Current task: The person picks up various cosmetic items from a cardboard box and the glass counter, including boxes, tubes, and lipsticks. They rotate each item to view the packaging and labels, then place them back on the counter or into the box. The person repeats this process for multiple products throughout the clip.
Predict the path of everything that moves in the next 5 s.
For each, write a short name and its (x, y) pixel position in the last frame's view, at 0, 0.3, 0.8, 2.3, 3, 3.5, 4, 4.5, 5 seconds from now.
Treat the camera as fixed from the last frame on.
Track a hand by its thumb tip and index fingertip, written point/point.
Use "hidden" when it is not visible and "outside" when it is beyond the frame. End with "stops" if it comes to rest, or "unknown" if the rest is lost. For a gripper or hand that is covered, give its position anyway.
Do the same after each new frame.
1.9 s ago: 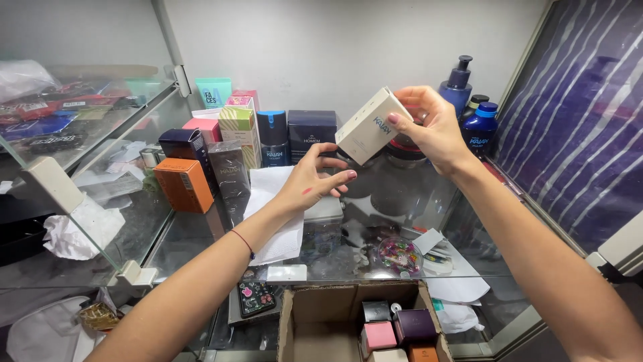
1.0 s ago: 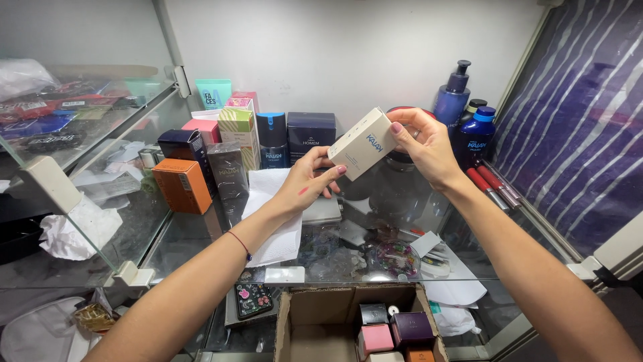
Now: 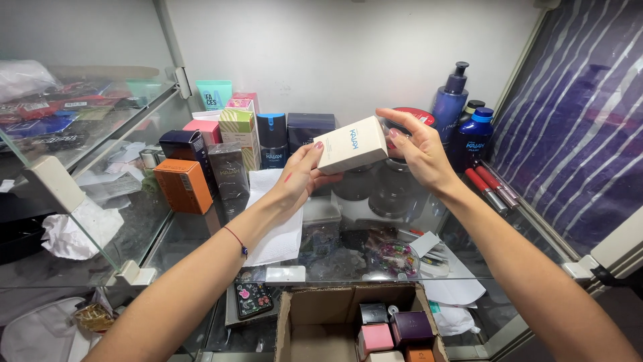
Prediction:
cream Kaiak perfume box: (351, 146) (344, 155) (365, 142) (360, 150) (356, 149) (323, 359) (333, 356) (340, 350) (348, 347)
left hand: (321, 141)/(326, 145) (317, 144)/(325, 147) (348, 161)/(340, 149) (350, 174)/(346, 165) (352, 181)/(350, 162) (343, 174)/(346, 171) (345, 176)/(347, 177) stops
right hand: (391, 131)/(379, 111) (372, 170)/(348, 135) (373, 146)/(380, 115) (393, 127)/(377, 115) (370, 149)/(374, 104) outside/(328, 360) outside/(318, 356) outside/(327, 350) (442, 200)/(434, 188)

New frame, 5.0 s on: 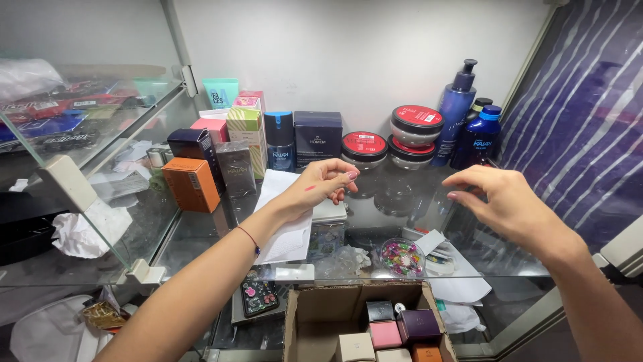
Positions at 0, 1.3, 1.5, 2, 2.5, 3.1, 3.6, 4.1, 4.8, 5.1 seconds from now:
left hand: (354, 175)/(356, 177) (349, 171)/(348, 157) (348, 172)/(345, 156) (349, 173)/(344, 156) (349, 168)/(345, 155) stops
right hand: (451, 199)/(443, 186) (389, 166)/(385, 148) (393, 165)/(392, 146) (393, 161)/(393, 144) (394, 154)/(392, 144) (398, 147)/(393, 150) (398, 142)/(396, 162) (399, 145)/(391, 153) (391, 161)/(390, 147) (392, 157)/(391, 145)

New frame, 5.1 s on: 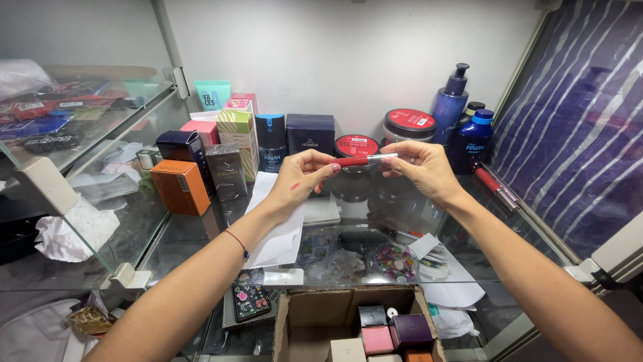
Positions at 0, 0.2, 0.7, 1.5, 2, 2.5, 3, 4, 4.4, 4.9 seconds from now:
bright red lipstick tube with silver cap: (363, 160) (372, 156) (418, 317) hidden hidden hidden hidden hidden hidden hidden
dark red lipstick tube with silver cap: (494, 187) (494, 187) (494, 187) (494, 187) (494, 187) (492, 185) (462, 199) (360, 166) stops
left hand: (340, 167)/(337, 161) (344, 167)/(344, 167) (326, 148)/(342, 175) (324, 147)/(343, 175) (323, 148)/(342, 173) (325, 148)/(342, 174) (334, 156)/(342, 175) (338, 177)/(335, 159) stops
right hand: (383, 160)/(382, 148) (393, 143)/(392, 131) (442, 339)/(429, 317) (443, 321)/(415, 317) (483, 211)/(479, 207) (498, 200)/(511, 203) (486, 206)/(479, 202) (382, 174)/(377, 158) (379, 177)/(377, 163) (381, 177)/(379, 165)

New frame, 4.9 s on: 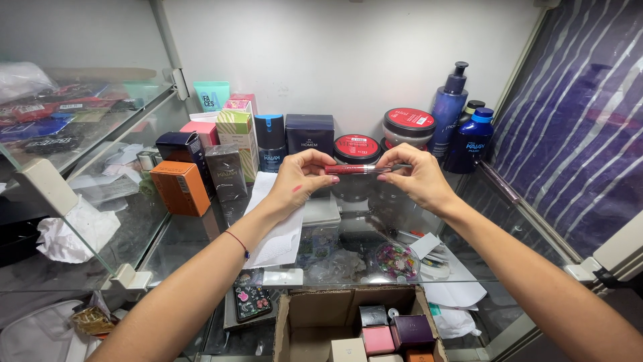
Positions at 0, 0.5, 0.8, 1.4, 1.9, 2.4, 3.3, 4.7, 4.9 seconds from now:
dark red lipstick tube with silver cap: (362, 169) (364, 168) (365, 167) (366, 164) (364, 160) (363, 156) (365, 157) (410, 301) (407, 300)
left hand: (339, 182)/(335, 164) (342, 182)/(337, 166) (344, 176)/(341, 171) (337, 164)/(337, 169) (338, 172)/(335, 162) (332, 154)/(334, 171) (340, 174)/(339, 164) (327, 152)/(339, 178) (328, 153)/(339, 178)
right hand: (380, 177)/(378, 165) (382, 174)/(380, 160) (384, 174)/(380, 159) (381, 173)/(381, 156) (381, 164)/(382, 151) (383, 159)/(382, 144) (388, 153)/(385, 137) (413, 297)/(408, 297) (408, 298)/(404, 299)

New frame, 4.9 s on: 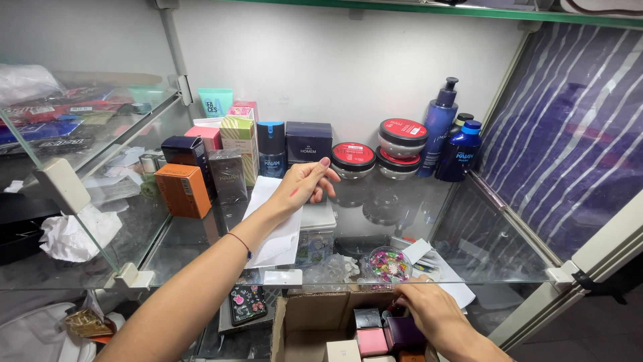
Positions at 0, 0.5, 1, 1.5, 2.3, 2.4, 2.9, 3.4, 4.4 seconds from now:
slim metallic purple cosmetic pen: (487, 190) (487, 190) (487, 190) (475, 178) (463, 176) (424, 162) (345, 167) (351, 164) (360, 162)
left hand: (328, 158)/(337, 183) (329, 159)/(338, 183) (330, 159)/(339, 184) (329, 158)/(338, 182) (337, 169)/(340, 184) (339, 179)/(339, 173) (332, 173)/(332, 165) (328, 171)/(325, 159) (328, 159)/(326, 167)
right hand: (401, 300)/(397, 301) (429, 299)/(414, 298) (423, 316)/(417, 308) (495, 204)/(482, 196) (484, 195)/(484, 183) (457, 176)/(451, 169) (364, 173)/(359, 158) (372, 172)/(372, 156) (372, 170)/(374, 152)

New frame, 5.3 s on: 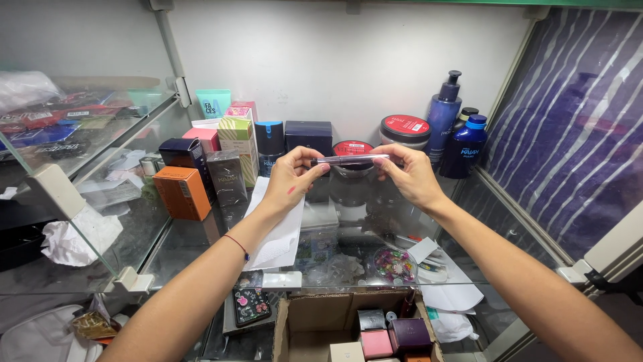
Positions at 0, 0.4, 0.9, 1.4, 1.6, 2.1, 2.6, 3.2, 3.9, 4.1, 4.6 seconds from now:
slim metallic purple cosmetic pen: (351, 160) (332, 162) (338, 173) (419, 185) (448, 315) (412, 303) (411, 294) (410, 299) (396, 306) (389, 310) hidden
left hand: (327, 168)/(323, 160) (340, 171)/(338, 157) (339, 159)/(346, 180) (325, 153)/(349, 178) (324, 153)/(350, 183) stops
right hand: (373, 158)/(370, 151) (359, 178)/(349, 177) (362, 173)/(366, 129) (439, 170)/(450, 127) (466, 330)/(483, 305) (408, 311)/(411, 291) (404, 298)/(408, 277) (410, 300)/(403, 285) (396, 305)/(390, 292) (391, 309)/(381, 298) (405, 312)/(384, 303)

